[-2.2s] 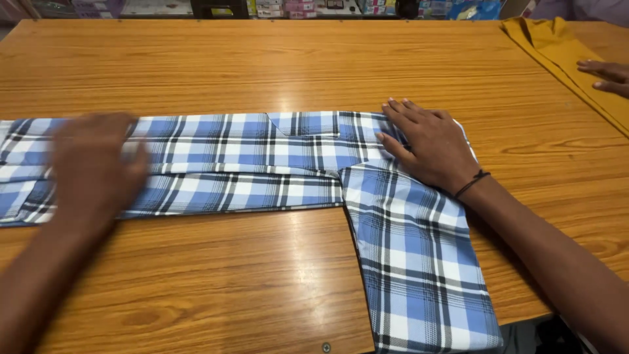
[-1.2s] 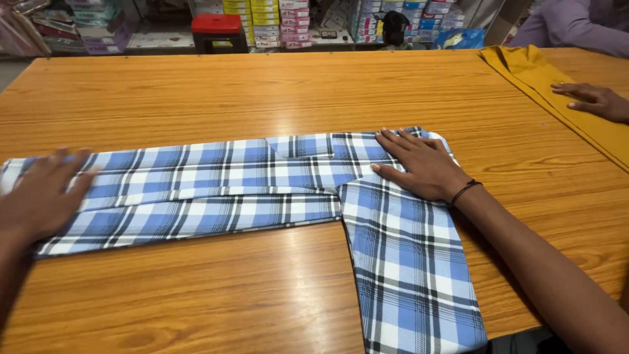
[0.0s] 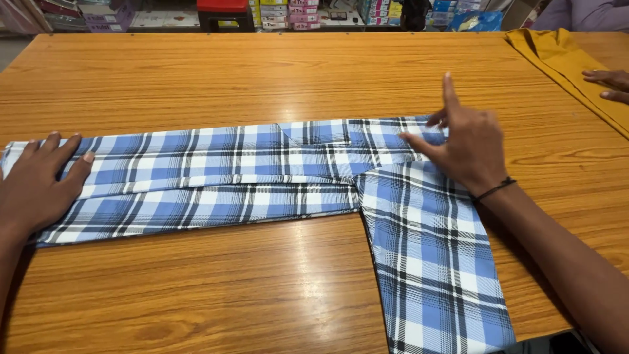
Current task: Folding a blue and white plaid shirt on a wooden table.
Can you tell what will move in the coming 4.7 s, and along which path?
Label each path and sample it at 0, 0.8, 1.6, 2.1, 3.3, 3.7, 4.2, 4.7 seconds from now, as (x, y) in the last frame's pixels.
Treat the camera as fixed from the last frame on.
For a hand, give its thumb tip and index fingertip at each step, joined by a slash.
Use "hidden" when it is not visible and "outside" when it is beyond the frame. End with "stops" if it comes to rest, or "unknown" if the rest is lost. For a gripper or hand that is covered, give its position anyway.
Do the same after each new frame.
right hand: (402, 142)/(446, 78) (397, 148)/(423, 96) (405, 135)/(435, 91) (440, 105)/(441, 104) (464, 99)/(468, 106) (421, 127)/(432, 101) (406, 151)/(418, 116) (411, 140)/(425, 103)

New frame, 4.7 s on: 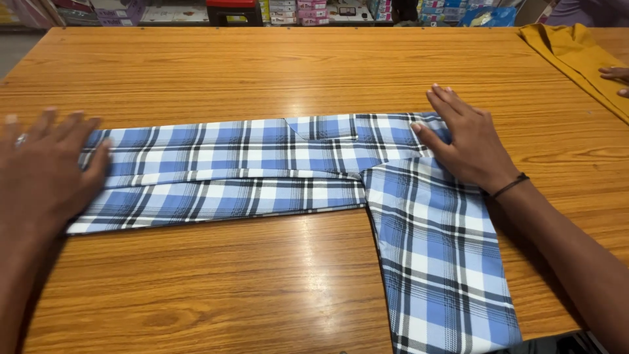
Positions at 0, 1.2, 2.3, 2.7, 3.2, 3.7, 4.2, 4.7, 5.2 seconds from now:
left hand: (107, 144)/(85, 128) (128, 153)/(110, 125) (125, 146)/(120, 133) (170, 151)/(168, 126) (177, 162)/(177, 135) stops
right hand: (414, 132)/(428, 95) (400, 146)/(405, 112) (404, 147)/(410, 112) (405, 147)/(409, 113) (406, 146)/(409, 113) (397, 139)/(396, 116) (395, 154)/(393, 119) (408, 142)/(420, 109) (410, 134)/(426, 97)

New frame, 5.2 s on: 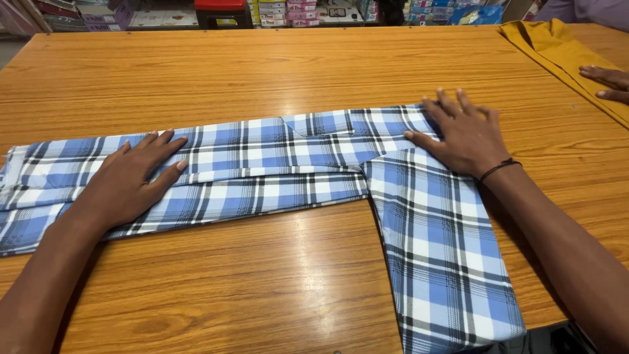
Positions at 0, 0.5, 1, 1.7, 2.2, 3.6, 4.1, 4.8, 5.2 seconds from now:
left hand: (180, 168)/(179, 139) (172, 166)/(170, 136) (66, 137)/(42, 132) (215, 182)/(217, 146) (105, 145)/(95, 132) (215, 177)/(212, 141) (99, 144)/(67, 129) (263, 188)/(259, 147) (394, 174)/(379, 131)
right hand: (411, 138)/(427, 101) (390, 163)/(386, 126) (392, 164)/(389, 126) (390, 164)/(387, 127) (390, 164)/(387, 127) (390, 166)/(387, 128) (392, 164)/(389, 125) stops

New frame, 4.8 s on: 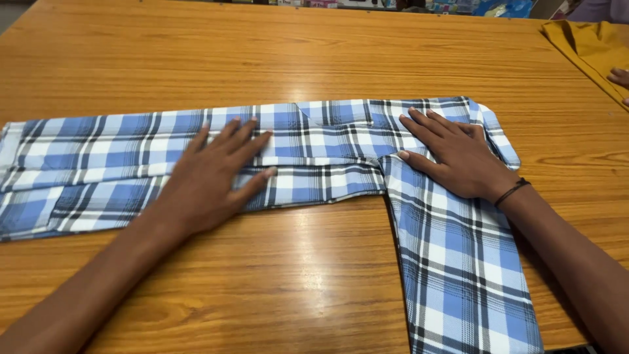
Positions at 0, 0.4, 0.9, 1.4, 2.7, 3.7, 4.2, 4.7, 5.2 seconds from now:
left hand: (272, 176)/(269, 134) (404, 168)/(391, 124) (198, 163)/(192, 125) (53, 144)/(26, 119) (223, 130)/(213, 102) (119, 123)/(117, 96) (260, 144)/(251, 112) (258, 144)/(249, 114) (260, 143)/(257, 116)
right hand: (406, 160)/(405, 120) (407, 159)/(405, 119) (408, 162)/(406, 121) (407, 162)/(406, 123) (411, 163)/(419, 122) (410, 163)/(421, 123) (402, 157)/(405, 116) (459, 116)/(470, 91) (407, 173)/(407, 129)

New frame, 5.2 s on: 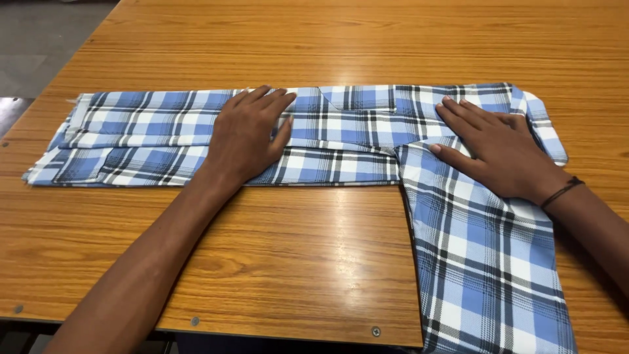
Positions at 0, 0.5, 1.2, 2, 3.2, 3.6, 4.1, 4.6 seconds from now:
left hand: (294, 121)/(292, 97) (408, 145)/(403, 106) (120, 114)/(107, 92) (340, 125)/(336, 91) (398, 155)/(392, 114) (207, 150)/(202, 115) (118, 153)/(112, 122) (135, 154)/(120, 121)

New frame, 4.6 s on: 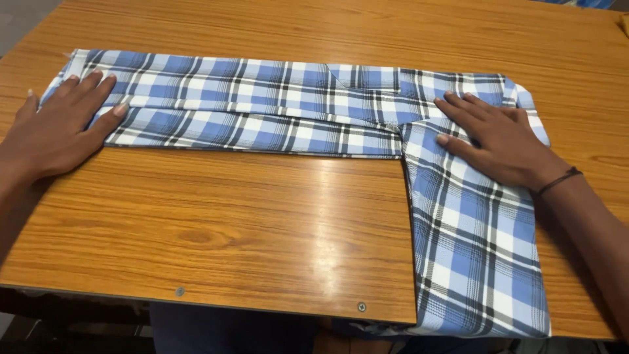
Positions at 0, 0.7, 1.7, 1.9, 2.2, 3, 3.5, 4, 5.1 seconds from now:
blue and white plaid shirt: (330, 110) (332, 93) (389, 65) (385, 59) (370, 43) (356, 70) (360, 77) (349, 56) (390, 41)
left hand: (120, 117)/(103, 80) (127, 102)/(117, 73) (204, 84)/(202, 78) (206, 78)/(197, 78) (213, 78)/(199, 81) (318, 136)/(331, 104) (319, 123)/(327, 98) (329, 142)/(335, 107) (361, 191)/(386, 162)
right hand: (445, 138)/(443, 97) (438, 127)/(452, 78) (484, 94)/(490, 84) (472, 86)/(478, 88) (445, 73)/(450, 63) (522, 59)/(530, 51) (589, 99)/(611, 90) (581, 10)/(586, 25) outside

